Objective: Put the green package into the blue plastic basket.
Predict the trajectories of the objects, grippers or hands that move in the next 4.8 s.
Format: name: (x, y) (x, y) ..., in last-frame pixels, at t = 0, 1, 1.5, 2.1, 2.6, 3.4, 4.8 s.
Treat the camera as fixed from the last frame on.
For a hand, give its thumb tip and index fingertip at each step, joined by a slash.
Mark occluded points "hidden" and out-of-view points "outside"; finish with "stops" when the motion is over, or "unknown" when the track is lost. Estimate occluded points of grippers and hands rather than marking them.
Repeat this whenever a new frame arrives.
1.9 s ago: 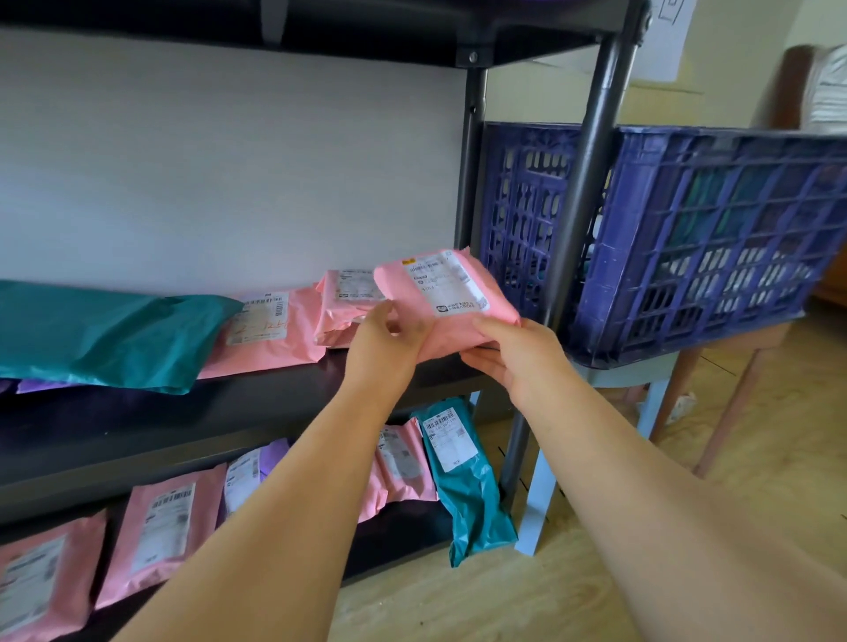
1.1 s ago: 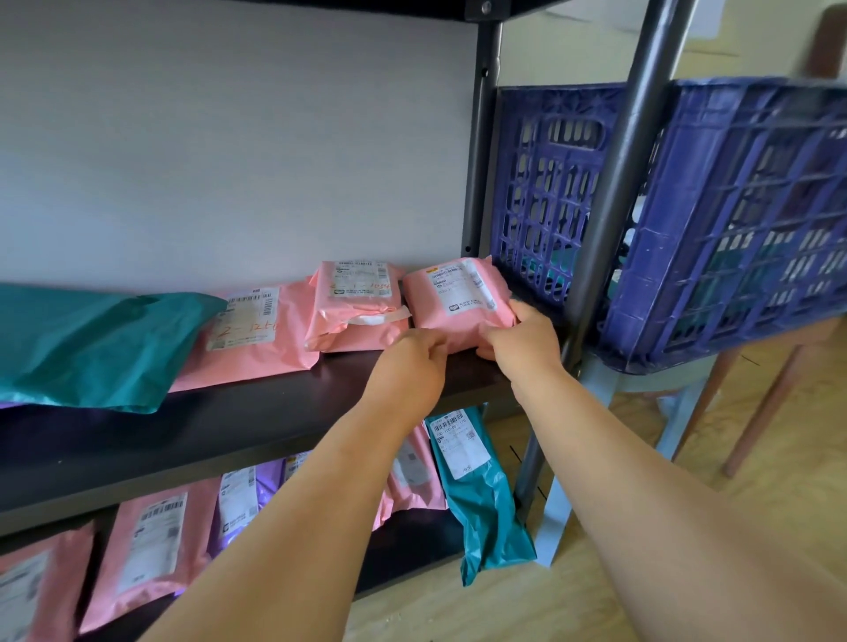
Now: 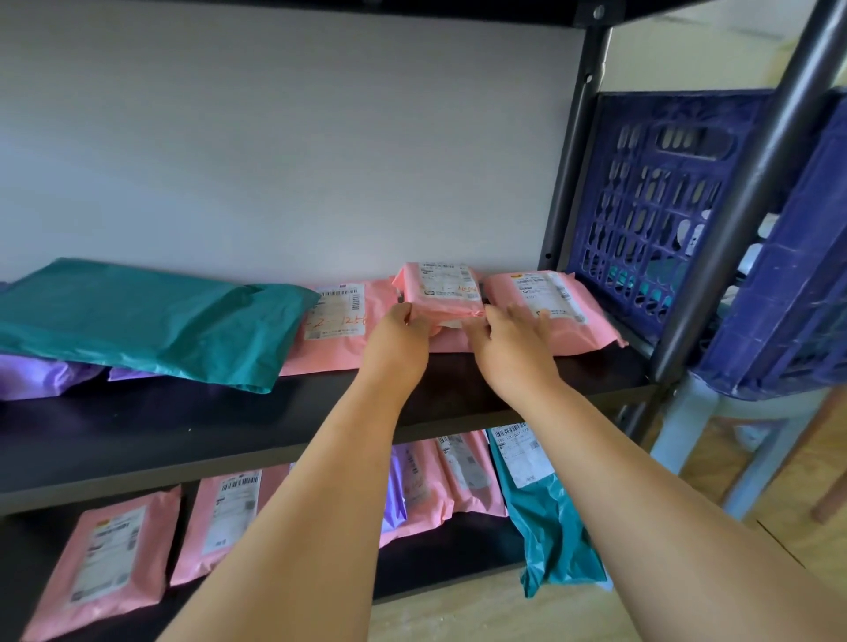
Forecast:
small thick pink package: (439, 297) (439, 272) (377, 298) (403, 291) (434, 274) (456, 295) (444, 298)
left hand: (426, 308)/(434, 312) (410, 293)/(393, 286) (364, 314)/(374, 297) (384, 305)/(385, 302) (422, 306)/(425, 305) (460, 311)/(448, 314) (308, 368)/(330, 365)
right hand: (474, 313)/(475, 323) (491, 267)/(480, 275) (435, 327)/(423, 284) (437, 314)/(439, 288) (462, 280)/(494, 273) (494, 301)/(501, 303) (358, 349)/(374, 315)

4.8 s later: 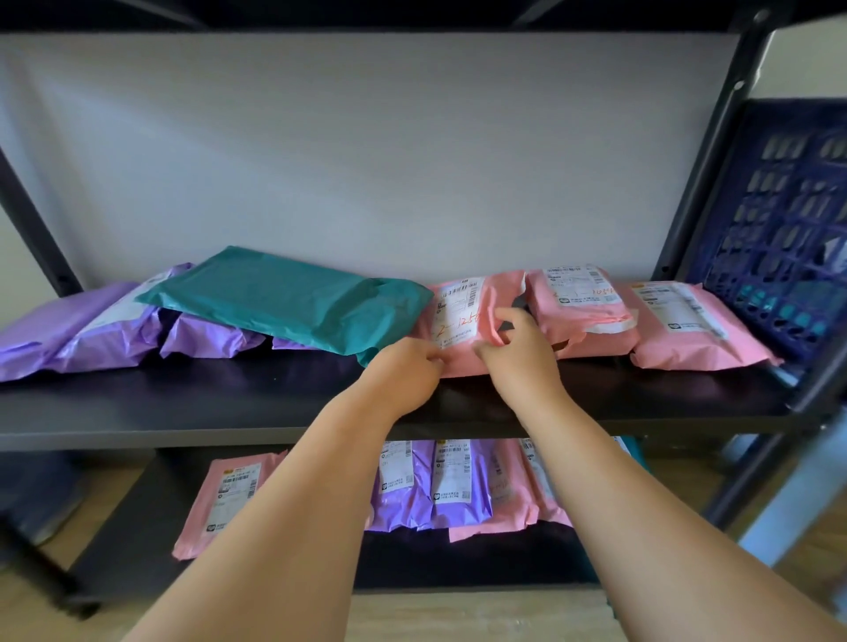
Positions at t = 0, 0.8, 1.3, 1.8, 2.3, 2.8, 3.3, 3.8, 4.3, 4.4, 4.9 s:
flat pink package: (468, 319) (489, 290) (471, 314) (456, 313) (482, 310) (486, 318) (487, 319) (470, 330) stops
left hand: (435, 356)/(449, 356) (433, 276)/(440, 296) (436, 278)/(429, 299) (420, 279)/(416, 297) (433, 325)/(405, 302) (451, 356)/(430, 356) (439, 354)/(438, 359) (373, 322)/(400, 307) (240, 340)/(266, 301) (234, 340)/(251, 305) (242, 330)/(248, 303)
right hand: (479, 343)/(492, 313) (527, 338)/(527, 284) (515, 325)/(515, 303) (505, 336)/(508, 315) (532, 322)/(545, 278) (518, 343)/(516, 319) (535, 364)/(502, 342) (483, 341)/(470, 306) (364, 334)/(375, 286) (350, 336)/(361, 290) (316, 344)/(313, 299)

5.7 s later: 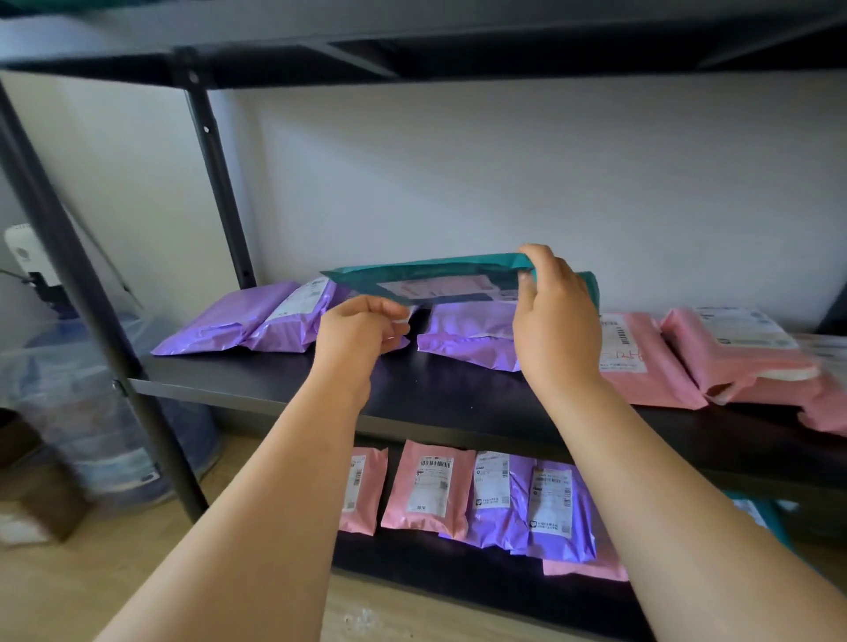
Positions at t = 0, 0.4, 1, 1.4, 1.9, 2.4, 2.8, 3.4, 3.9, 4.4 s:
green package with handwritten sticker: (457, 279) (477, 250) (498, 314) (506, 361) (512, 353) (547, 357) (626, 358) (619, 318) (688, 303) outside
left hand: (379, 338)/(401, 318) (448, 310)/(440, 326) (457, 294)/(463, 287) (475, 329)/(474, 330) (456, 301)/(467, 319) (497, 311)/(505, 322) (574, 304)/(578, 315) (595, 261)/(592, 273) (638, 248)/(631, 271) (717, 194)/(726, 216)
right hand: (529, 272)/(525, 250) (607, 264)/(596, 256) (568, 324)/(551, 329) (557, 335)/(541, 329) (559, 336)/(548, 322) (595, 331)/(584, 323) (677, 330)/(666, 314) (656, 289)/(667, 293) (763, 256)/(755, 261) outside

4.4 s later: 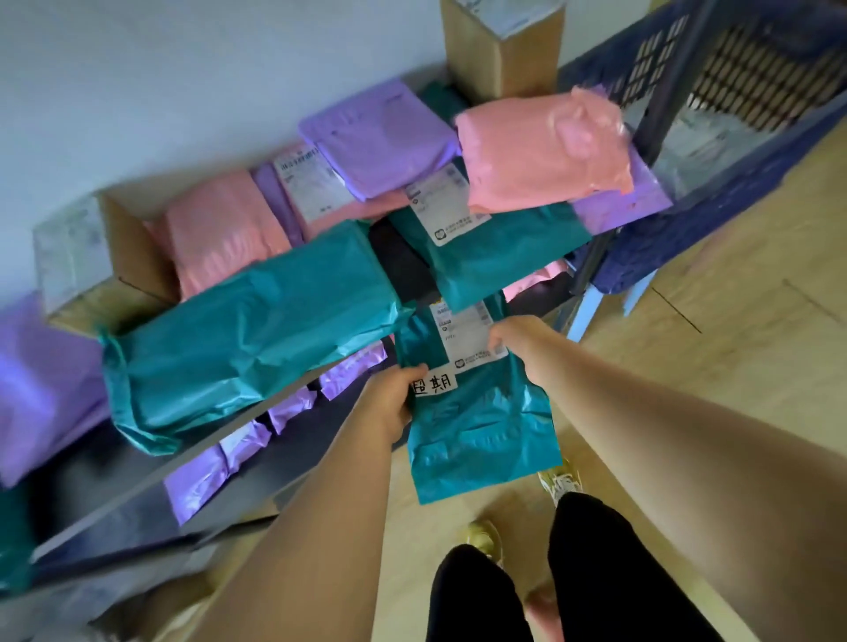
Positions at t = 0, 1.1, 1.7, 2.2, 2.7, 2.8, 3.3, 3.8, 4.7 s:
green package with handwritten sticker: (470, 390) outside outside (779, 116) (668, 150) (649, 165) (620, 201) (612, 203) (625, 176)
left hand: (425, 374)/(432, 370) (806, 297)/(792, 293) outside (730, 108)/(720, 122) (637, 166)/(624, 175) (619, 177)/(613, 180) (609, 218)/(598, 226) (603, 218)/(575, 227) (680, 166)/(652, 158)
right hand: (494, 344)/(496, 337) outside outside (811, 76)/(802, 93) (705, 120)/(692, 131) (688, 140)/(674, 149) (659, 190)/(652, 191) (641, 196)/(636, 198) (711, 126)/(686, 136)

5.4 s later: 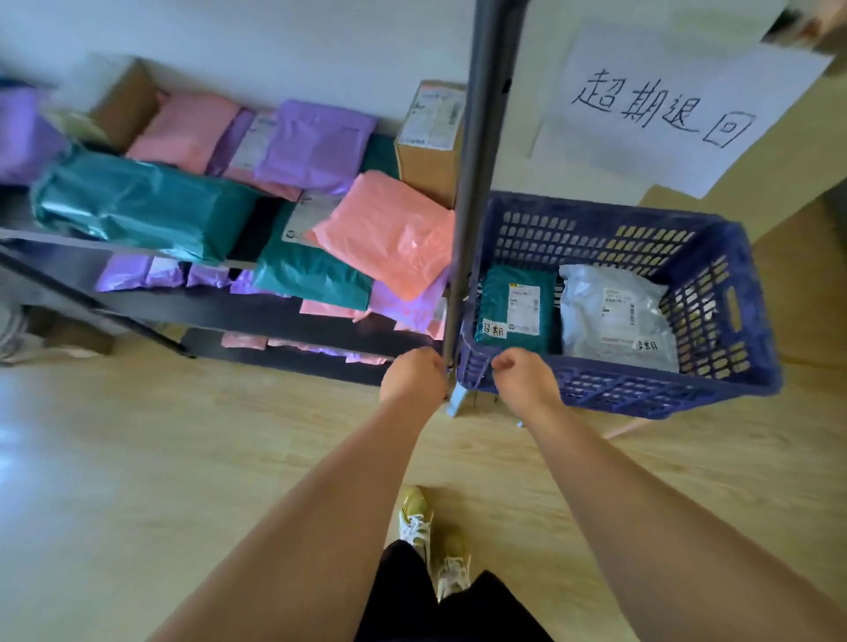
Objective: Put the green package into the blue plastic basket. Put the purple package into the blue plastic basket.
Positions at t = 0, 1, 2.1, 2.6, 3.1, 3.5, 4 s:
wide purple package: (246, 282) (246, 282) (246, 282) (246, 282) (246, 282) (242, 287) (258, 306)
left hand: (428, 371)/(441, 369) (173, 440)/(176, 416) (169, 343)/(174, 327) (195, 316)/(203, 296) (219, 302)/(231, 288) (225, 310)/(231, 305) (224, 322)/(224, 323)
right hand: (503, 364)/(492, 362) (239, 419)/(243, 406) (217, 348)/(232, 329) (240, 319)/(257, 302) (260, 308)/(273, 278) (257, 321)/(271, 299) (251, 330)/(258, 321)

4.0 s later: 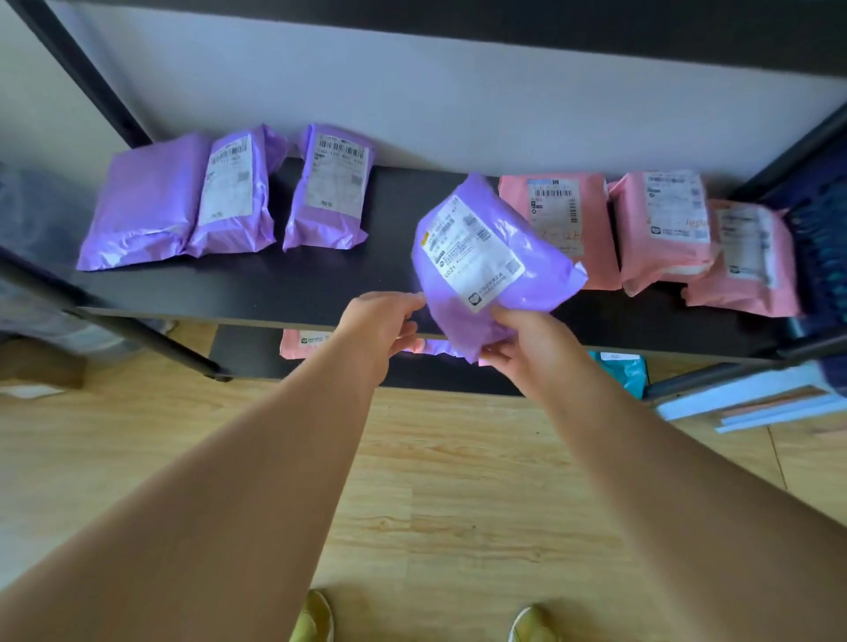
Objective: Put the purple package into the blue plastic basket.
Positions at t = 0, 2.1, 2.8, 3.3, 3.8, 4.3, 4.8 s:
wide purple package: (487, 265) (424, 221) (398, 214) stops
narrow purple package: (331, 188) (331, 188) (318, 182) (327, 216) (214, 257) (172, 309) (196, 293)
left hand: (424, 301)/(419, 304) (304, 278)/(300, 258) (240, 277)/(252, 255) (243, 278)/(254, 264) (210, 259)/(243, 306) (167, 318)/(210, 327) (185, 318)/(227, 315)
right hand: (483, 315)/(478, 297) (427, 246)/(430, 247) (309, 197)/(357, 203) (311, 242)/(348, 247) (230, 330)/(214, 308) (162, 378)/(185, 351) (193, 375)/(212, 342)

